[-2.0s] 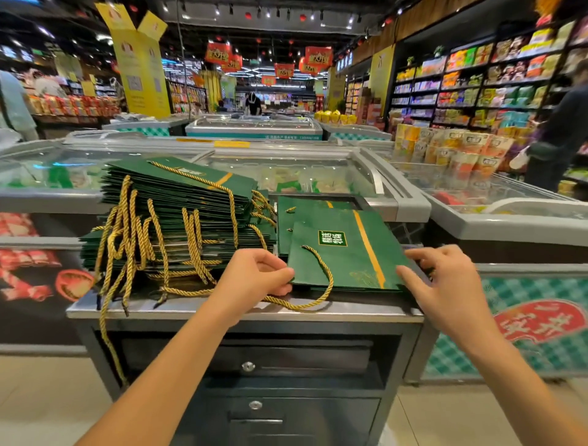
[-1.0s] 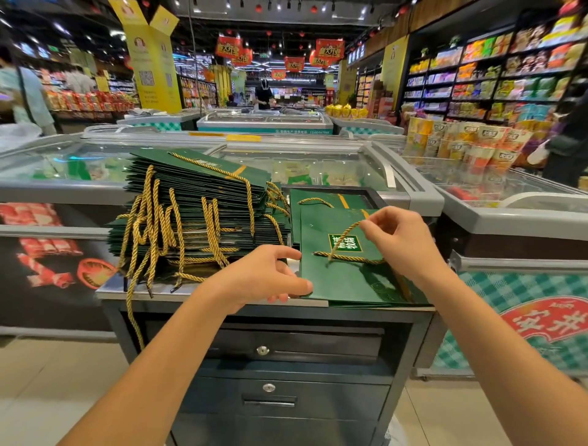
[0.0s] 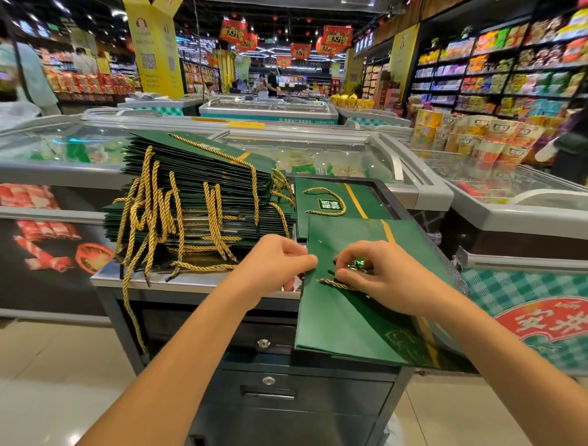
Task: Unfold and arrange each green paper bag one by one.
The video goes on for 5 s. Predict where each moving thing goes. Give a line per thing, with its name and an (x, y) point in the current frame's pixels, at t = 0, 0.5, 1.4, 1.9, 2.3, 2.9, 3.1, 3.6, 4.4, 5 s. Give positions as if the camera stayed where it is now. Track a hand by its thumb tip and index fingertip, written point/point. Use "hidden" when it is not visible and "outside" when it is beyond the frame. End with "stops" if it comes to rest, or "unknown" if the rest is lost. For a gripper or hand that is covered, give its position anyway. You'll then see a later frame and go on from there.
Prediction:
green paper bag with gold rope handles: (372, 285) (376, 290) (368, 298) (369, 293) (370, 295) (371, 288) (372, 292) (371, 293) (372, 286) (376, 182)
left hand: (315, 258)/(312, 259) (317, 266)/(307, 244) (310, 247)/(315, 224) (317, 240)/(319, 242) (302, 239)/(303, 245) (318, 259)/(301, 238) (315, 259)/(304, 237) (313, 258)/(298, 254) (309, 251)/(306, 251) (298, 156)/(295, 155)
right hand: (336, 272)/(337, 275) (325, 240)/(323, 239) (326, 239)/(311, 224) (329, 242)/(320, 237) (328, 248)/(312, 237) (335, 253)/(327, 233) (346, 257)/(348, 252) (360, 239)/(361, 241) (383, 224)/(379, 223) (444, 176)/(447, 176)

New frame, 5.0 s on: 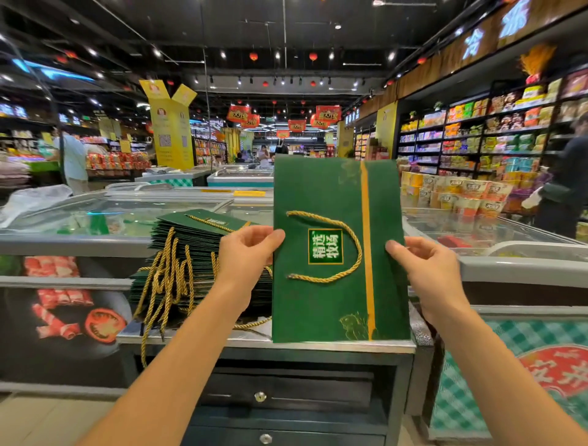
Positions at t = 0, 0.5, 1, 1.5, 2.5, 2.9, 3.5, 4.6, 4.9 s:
green paper bag with gold rope handles: (340, 248) (370, 255) (352, 304) (350, 307) (349, 307) (345, 307) (347, 303) (341, 296) (341, 294)
left hand: (281, 232)/(278, 232) (284, 250)/(299, 247) (308, 308)/(300, 291) (306, 311)/(295, 288) (307, 311)/(297, 288) (307, 309)/(296, 286) (293, 312)/(298, 289) (303, 302)/(308, 283) (305, 304)/(309, 281)
right hand: (390, 242)/(393, 241) (421, 245)/(410, 244) (388, 296)/(387, 287) (295, 283)/(290, 272) (304, 292)/(302, 290) (342, 293)/(329, 283) (316, 300)/(312, 299) (320, 303)/(317, 287) (318, 302)/(312, 281)

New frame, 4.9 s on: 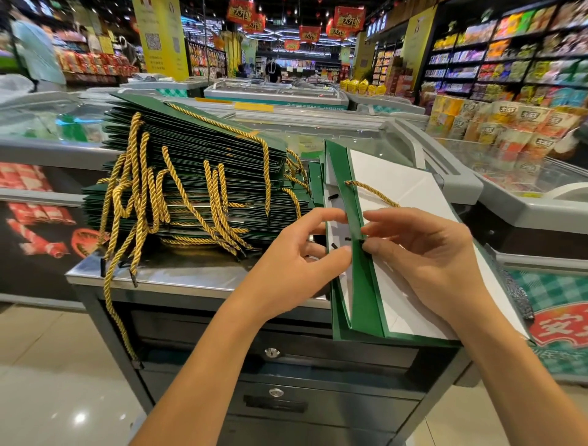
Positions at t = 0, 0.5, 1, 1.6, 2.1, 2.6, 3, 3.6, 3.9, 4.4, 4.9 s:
green paper bag with gold rope handles: (412, 239) (413, 242) (416, 239) (417, 248) (423, 246) (419, 234) (494, 187) (583, 99) (481, 159) (433, 131) (391, 172)
left hand: (350, 251)/(356, 216) (344, 248)/(349, 245) (306, 216)/(310, 215) (343, 262)/(340, 225) (337, 246)/(323, 211) (320, 247)/(328, 218) (329, 198)/(336, 189) (338, 148)/(347, 135) (346, 180)/(335, 158) (335, 169)/(338, 142) (343, 199)/(334, 194)
right hand: (367, 247)/(363, 216) (357, 253)/(340, 246) (358, 249)/(336, 240) (359, 245)/(359, 243) (399, 213)/(394, 212) (436, 211)/(450, 193) (519, 171)/(526, 160) outside/(536, 137) (493, 206)/(492, 185) (452, 184)/(449, 166) (412, 203)/(405, 204)

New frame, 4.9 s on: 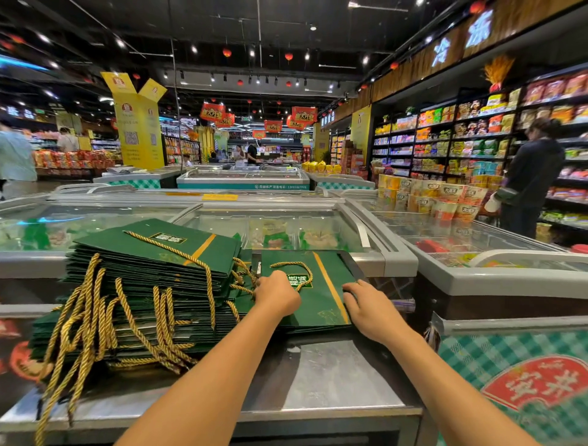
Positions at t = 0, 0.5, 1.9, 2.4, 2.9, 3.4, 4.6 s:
green paper bag with gold rope handles: (165, 242) (165, 242) (173, 244) (202, 237) (314, 289) (325, 338) (338, 380)
left hand: (287, 296)/(280, 291) (299, 284)/(296, 268) (125, 235)/(94, 247) (134, 221)/(126, 211) (268, 322)/(256, 303) (276, 385)/(260, 350) (281, 361)/(268, 336)
right hand: (347, 294)/(344, 293) (334, 290)/(334, 282) (212, 254)/(231, 277) (256, 249)/(256, 264) (387, 305)/(380, 314) (364, 318)/(366, 301) (308, 339)/(302, 344)

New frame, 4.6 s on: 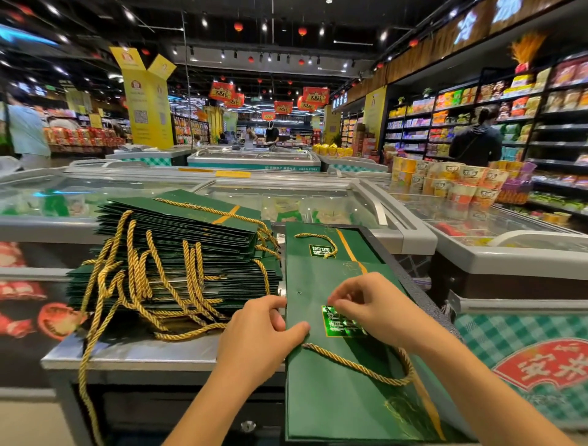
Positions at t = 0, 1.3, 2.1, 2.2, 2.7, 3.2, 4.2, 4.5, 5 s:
green paper bag with gold rope handles: (363, 340) (358, 338) (365, 339) (364, 341) (360, 340) (360, 345) (348, 332) (345, 309) (390, 157)
left hand: (309, 318)/(295, 296) (289, 309)/(300, 284) (301, 286)/(306, 286) (296, 288)/(300, 295) (296, 302)/(284, 298) (295, 309)/(286, 309) (281, 306)/(281, 303) (272, 287)/(273, 281) (286, 187)/(288, 183)
right hand: (334, 300)/(328, 305) (308, 284)/(300, 276) (313, 286)/(299, 286) (310, 288)/(296, 288) (306, 296)/(287, 281) (324, 297)/(327, 299) (370, 286)/(373, 271) (397, 285)/(403, 269) (484, 176)/(473, 176)

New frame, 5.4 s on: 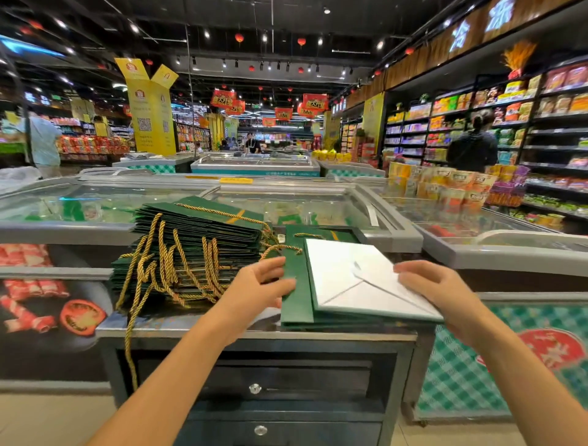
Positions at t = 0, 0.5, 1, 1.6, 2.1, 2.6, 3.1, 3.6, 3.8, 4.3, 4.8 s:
green paper bag with gold rope handles: (347, 280) (339, 298) (341, 299) (342, 299) (339, 299) (339, 292) stops
left hand: (298, 282)/(288, 260) (297, 310)/(290, 286) (294, 310)/(287, 287) (299, 309)/(289, 284) (297, 310)/(287, 291) (295, 309)/(291, 288) (293, 308)/(291, 286) (293, 307)/(291, 285) (287, 306)/(291, 284) (285, 306)/(292, 284) (290, 300)/(294, 279)
right hand: (398, 279)/(391, 272) (333, 286)/(328, 269) (271, 269)/(269, 265) (344, 293)/(332, 285) (319, 296)/(316, 277) (310, 291)/(306, 286) (311, 292)/(307, 290) (308, 294)/(306, 291) (308, 297)/(306, 294) (308, 304)/(309, 300) (299, 290)/(303, 299)

